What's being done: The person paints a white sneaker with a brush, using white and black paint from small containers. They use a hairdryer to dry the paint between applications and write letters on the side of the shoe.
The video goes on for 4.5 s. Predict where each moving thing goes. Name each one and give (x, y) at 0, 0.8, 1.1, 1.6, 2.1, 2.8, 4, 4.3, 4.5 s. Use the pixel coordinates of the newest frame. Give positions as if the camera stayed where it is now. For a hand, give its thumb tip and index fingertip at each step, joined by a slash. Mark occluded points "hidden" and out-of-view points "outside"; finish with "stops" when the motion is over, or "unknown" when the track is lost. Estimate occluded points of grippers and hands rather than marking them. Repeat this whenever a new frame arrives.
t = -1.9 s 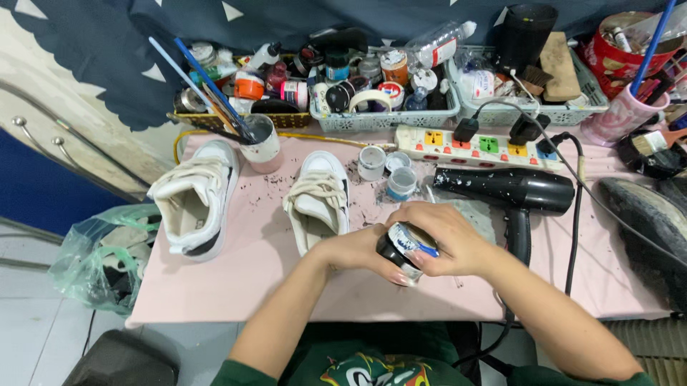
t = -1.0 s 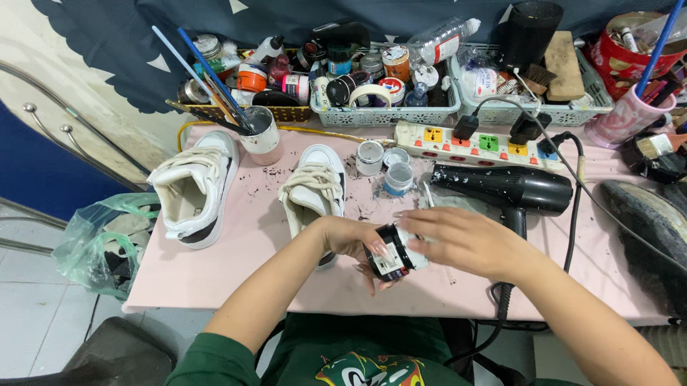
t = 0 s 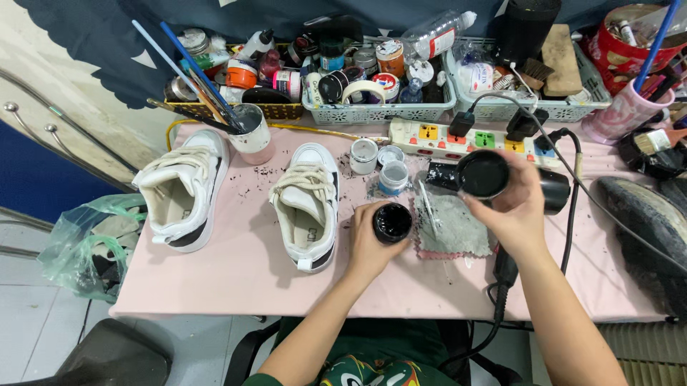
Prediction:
paint jar lid, black inside: (483, 175) (359, 181) stops
white sneaker with black trim: (307, 206) (307, 206) (302, 200) (298, 182) (297, 178) (299, 183) stops
thin black paintbrush: hidden hidden hidden hidden (216, 97) (357, 44) (443, 230) (426, 211) (380, 199)
left hand: (407, 240)/(387, 204) (311, 246)/(301, 229) (319, 258)/(300, 240) (311, 207)/(295, 192) (313, 211)/(296, 200) (318, 216)/(301, 203) (449, 234)/(461, 246) (427, 236)/(440, 244) (387, 209)/(403, 216)
right hand: (463, 201)/(499, 150) (364, 203)/(365, 163) (352, 197)/(356, 158) (238, 113)/(236, 108) (221, 104)/(228, 96) (353, 54)/(366, 43) (443, 281)/(453, 255) (450, 245)/(455, 236) (440, 254)/(450, 249)

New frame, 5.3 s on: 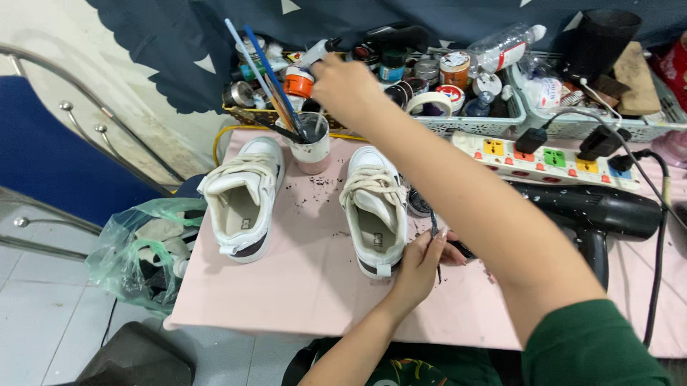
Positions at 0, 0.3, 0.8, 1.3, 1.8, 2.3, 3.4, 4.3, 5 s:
thin black paintbrush: (435, 233) (432, 234) (462, 244) (527, 293) (544, 272) (530, 270) (609, 289) (569, 296) (576, 303)
grey rag with pink edge: (514, 252) (514, 252) (514, 254) (530, 255) (581, 224) (542, 255) (542, 255) (539, 260) (554, 252)
left hand: (440, 233)/(457, 241) (438, 242)/(456, 248) (469, 255)/(480, 269) (542, 289)/(540, 308) (528, 296)/(530, 312) (514, 305)/(521, 307) (458, 268)/(442, 238) (506, 308)/(496, 275) (521, 305)/(514, 257)
right hand: (331, 98)/(326, 94) (428, 105)/(415, 80) (538, 259)/(551, 260) (555, 275)/(552, 264) (608, 230)/(620, 223) (519, 283)/(508, 275) (609, 282)/(601, 285) (554, 285)/(558, 284) (565, 297)/(566, 296)

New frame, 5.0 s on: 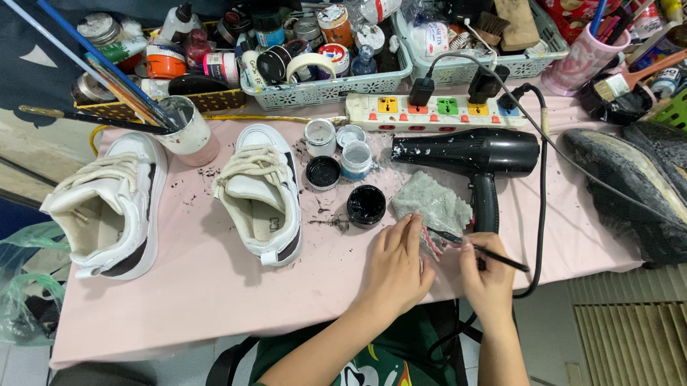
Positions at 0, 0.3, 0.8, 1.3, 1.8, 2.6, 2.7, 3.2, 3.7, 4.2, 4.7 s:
white sneaker with black trim: (260, 194) (260, 194) (260, 194) (260, 194) (260, 194) (260, 194) (260, 194) (260, 194) (262, 201) (266, 190) (275, 143)
thin black paintbrush: (476, 248) (512, 245) (429, 219) (406, 215) (407, 215) (410, 213) (404, 215) (448, 212) (455, 225) (455, 246) (403, 270)
left hand: (425, 261)/(412, 215) (413, 265)/(403, 233) (378, 233)/(347, 193) (376, 232)/(350, 195) (377, 232)/(351, 194) (378, 231)/(351, 194) (377, 232)/(351, 194) (367, 248)/(344, 200) (274, 263)/(262, 240) (275, 199)/(265, 194) (269, 108)/(264, 119)
right hand: (466, 244)/(467, 242) (511, 239)/(504, 235) (408, 218)/(412, 212) (385, 214)/(386, 204) (385, 215)/(386, 205) (384, 213)/(388, 206) (385, 213)/(389, 206) (438, 209)/(439, 212) (436, 217)/(441, 217) (435, 236)/(441, 229) (375, 246)/(386, 240)

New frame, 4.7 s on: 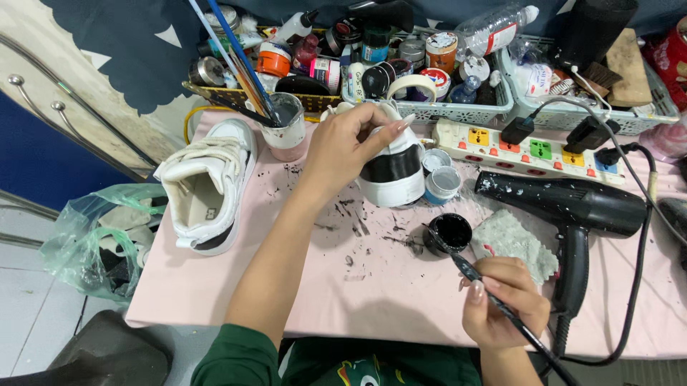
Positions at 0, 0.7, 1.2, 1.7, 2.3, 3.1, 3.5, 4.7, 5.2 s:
white sneaker with black trim: (381, 155) (378, 112) (399, 152) (375, 160) (338, 158) (341, 174) stops
thin black paintbrush: (507, 311) (528, 215) (475, 157) (486, 151) (530, 196) (470, 231) (437, 246) (429, 240) (439, 240)
left hand: (402, 126)/(386, 133) (363, 75)/(362, 72) (402, 119)/(393, 109) (382, 249)/(393, 253) (356, 178)/(326, 167) (331, 190)/(338, 174) (327, 192)/(339, 172) stops
right hand: (475, 278)/(492, 276) (517, 205)/(513, 193) (389, 188)/(461, 159) (419, 160)/(471, 152) (528, 175)/(512, 179) (455, 221)/(462, 217) (416, 227)/(430, 227) (409, 223)/(424, 224) (416, 221)/(430, 223)

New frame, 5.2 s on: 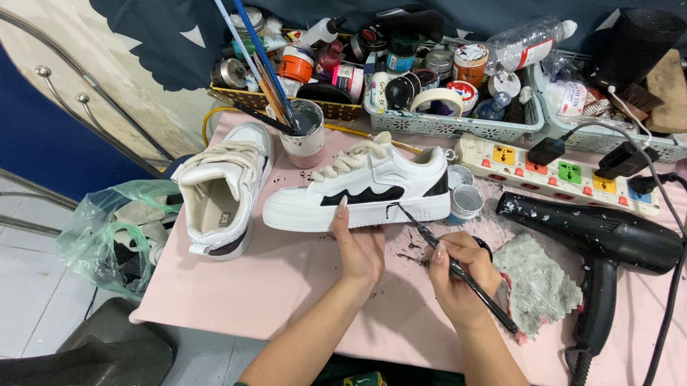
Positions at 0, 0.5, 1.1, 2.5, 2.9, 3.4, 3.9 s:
thin black paintbrush: (458, 269) (455, 276) (444, 274) (514, 258) (521, 260) (466, 285) (460, 275)
right hand: (435, 246)/(449, 251) (435, 252)/(450, 258) (423, 251)/(436, 256) (489, 251)/(498, 255) (497, 250)/(503, 255) (445, 258)/(458, 266) (438, 248)/(452, 255)

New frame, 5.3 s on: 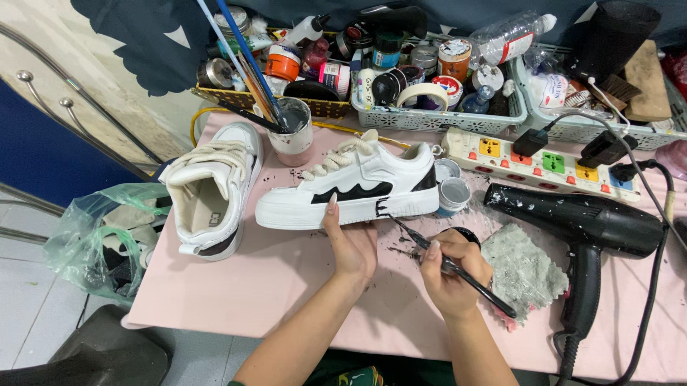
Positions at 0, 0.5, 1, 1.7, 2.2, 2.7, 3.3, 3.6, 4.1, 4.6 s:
thin black paintbrush: (453, 266) (490, 274) (510, 254) (534, 270) (518, 278) (506, 289) (448, 263) (449, 263) (460, 268) (460, 264)
right hand: (432, 241)/(443, 251) (475, 250)/(481, 257) (483, 243)/(491, 248) (508, 245)/(513, 255) (491, 263)/(499, 269) (483, 265)/(499, 267) (429, 242)/(444, 244) (431, 243)/(444, 245) (437, 243)/(450, 246) (442, 242)/(455, 245)

